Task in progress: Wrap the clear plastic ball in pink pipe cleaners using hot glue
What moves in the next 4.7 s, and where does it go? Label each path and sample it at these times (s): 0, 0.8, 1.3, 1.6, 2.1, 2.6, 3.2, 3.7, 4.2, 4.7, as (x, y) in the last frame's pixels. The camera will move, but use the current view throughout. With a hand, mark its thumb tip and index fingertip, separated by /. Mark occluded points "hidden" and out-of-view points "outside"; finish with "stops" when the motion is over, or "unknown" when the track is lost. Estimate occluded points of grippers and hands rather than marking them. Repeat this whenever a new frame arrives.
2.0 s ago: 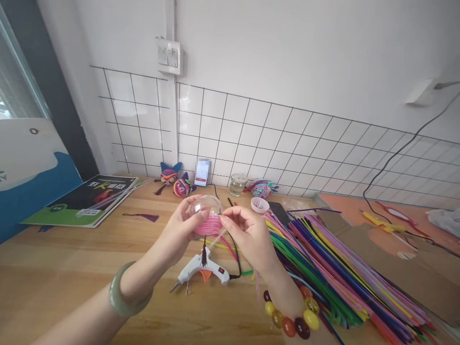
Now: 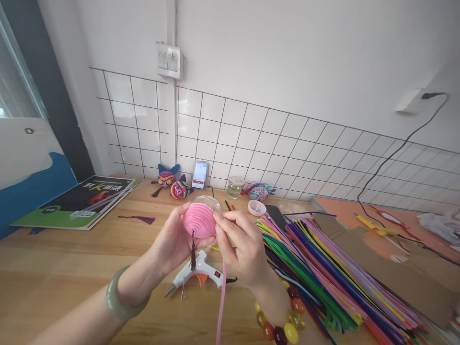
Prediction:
clear plastic ball with pink wrapping and tassel: (202, 218) (202, 219) (202, 217) (203, 218) (203, 218) (205, 217) (205, 216) (200, 210) (190, 204) (187, 200)
pink pipe cleaner: (224, 283) (224, 281) (222, 271) (226, 266) (231, 274) (228, 266) (229, 269) (253, 240) (258, 223) (263, 247)
left hand: (195, 205)/(209, 206) (198, 207)/(212, 210) (195, 206)/(210, 207) (198, 206)/(212, 206) (197, 207)/(209, 207) (202, 207)/(210, 207) (202, 208)/(212, 206) (197, 200)/(202, 196) (185, 192)/(191, 190) (181, 188)/(191, 188)
right hand: (222, 229)/(209, 214) (222, 225)/(208, 212) (220, 223)/(210, 214) (217, 222)/(215, 215) (205, 228)/(214, 212) (208, 225)/(217, 212) (210, 225)/(218, 210) (238, 209)/(230, 207) (253, 211)/(247, 210) (203, 282)/(218, 274)

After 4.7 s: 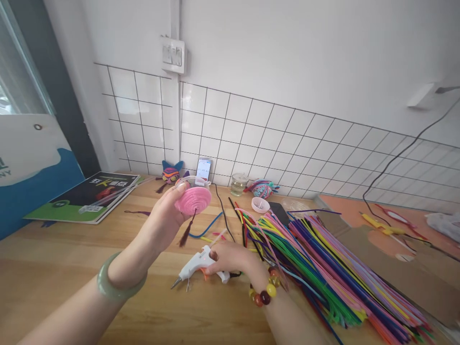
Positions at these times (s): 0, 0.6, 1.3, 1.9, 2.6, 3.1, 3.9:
clear plastic ball with pink wrapping and tassel: (193, 196) (182, 191) (191, 195) (193, 197) stops
white hot glue gun: (201, 262) (234, 197) (239, 206) (230, 209) stops
left hand: (187, 183)/(197, 183) (165, 175)/(184, 171) (185, 183)/(190, 176) (191, 191)/(187, 176) (191, 191)/(190, 176) stops
right hand: (208, 275)/(223, 268) (238, 204)/(238, 211) (249, 222)/(241, 224) (247, 223)/(241, 217) (244, 224)/(240, 210) stops

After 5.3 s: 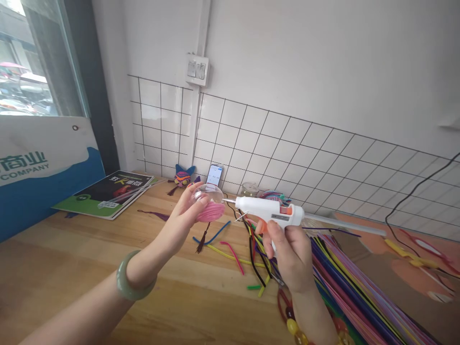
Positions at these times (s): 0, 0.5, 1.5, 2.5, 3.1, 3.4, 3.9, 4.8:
clear plastic ball with pink wrapping and tassel: (208, 203) (210, 204) (210, 204) (182, 183) (210, 207) (217, 215) (222, 220) (224, 222)
pink pipe cleaner: hidden hidden hidden (279, 259) (265, 241) (276, 252) (259, 250) (257, 254)
white hot glue gun: (267, 211) (259, 215) (259, 216) (209, 250) (212, 254) stops
left hand: (206, 195)/(206, 183) (207, 197)/(207, 184) (207, 197)/(207, 184) (181, 175)/(178, 170) (209, 196)/(211, 191) (215, 204)/(216, 193) (221, 208)/(223, 197) (224, 214)/(223, 200)
right hand: (269, 221)/(261, 230) (260, 228)/(255, 233) (260, 229)/(258, 240) (213, 243)/(218, 263) (257, 221)/(254, 222) (274, 211)/(267, 213) (250, 220)/(250, 228) (246, 222)/(247, 231)

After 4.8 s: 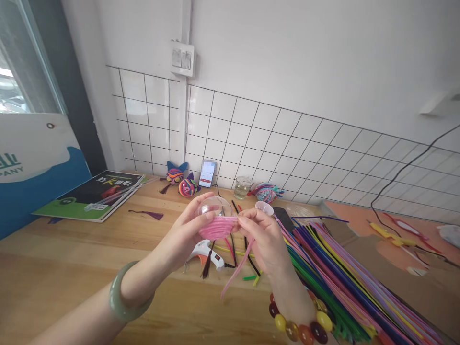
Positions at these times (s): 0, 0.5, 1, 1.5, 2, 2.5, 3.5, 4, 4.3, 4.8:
pink pipe cleaner: (249, 248) (249, 251) (249, 251) (251, 254) (254, 259) (254, 262) (248, 251) (243, 249) (245, 251) (248, 252)
right hand: (238, 216)/(239, 225) (237, 219)/(240, 228) (235, 220)/(239, 230) (234, 219)/(236, 228) (233, 218)/(235, 227) (233, 217)/(234, 225) (232, 215)/(236, 208) stops

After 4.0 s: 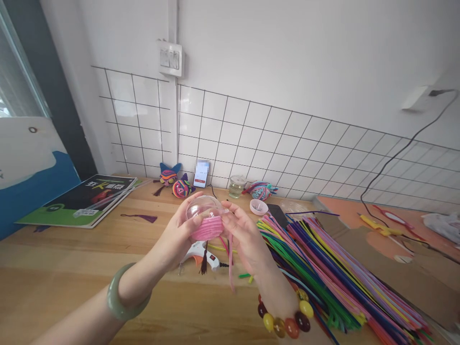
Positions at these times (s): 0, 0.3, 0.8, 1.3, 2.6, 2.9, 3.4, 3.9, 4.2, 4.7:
pink pipe cleaner: (231, 247) (233, 249) (237, 250) (236, 252) (230, 245) (231, 248) (231, 248) (232, 247) (238, 250) (246, 256)
left hand: (205, 212)/(203, 194) (204, 211)/(206, 197) (202, 212)/(207, 197) (194, 206)/(206, 195) (209, 212)/(209, 201) (211, 211)/(209, 201) (213, 215)/(210, 202) (212, 215)/(211, 201) (211, 216)/(213, 203) (205, 211)/(214, 197)
right hand: (221, 214)/(222, 204) (222, 214)/(222, 206) (223, 213)/(225, 205) (226, 210)/(224, 206) (220, 217)/(221, 209) (218, 220)/(221, 223) (218, 223)/(222, 227) (220, 220)/(225, 223) (220, 220)/(226, 217) (221, 222)/(227, 214)

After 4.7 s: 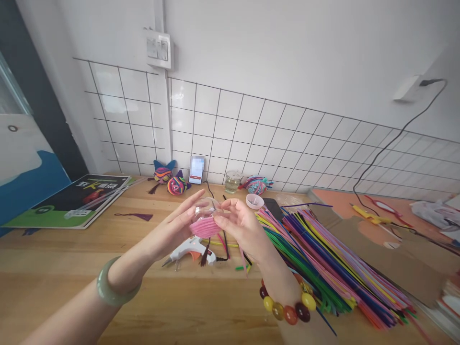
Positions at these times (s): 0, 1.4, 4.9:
clear plastic ball with pink wrapping and tassel: (205, 218) (179, 199) (154, 191)
pink pipe cleaner: (240, 249) (223, 184) (178, 267)
white hot glue gun: (191, 247) (191, 247) (216, 228)
left hand: (197, 206)/(207, 192) (175, 189)/(185, 184) (144, 201)/(152, 165)
right hand: (214, 217)/(221, 209) (209, 235)/(210, 241) (219, 243)/(215, 225)

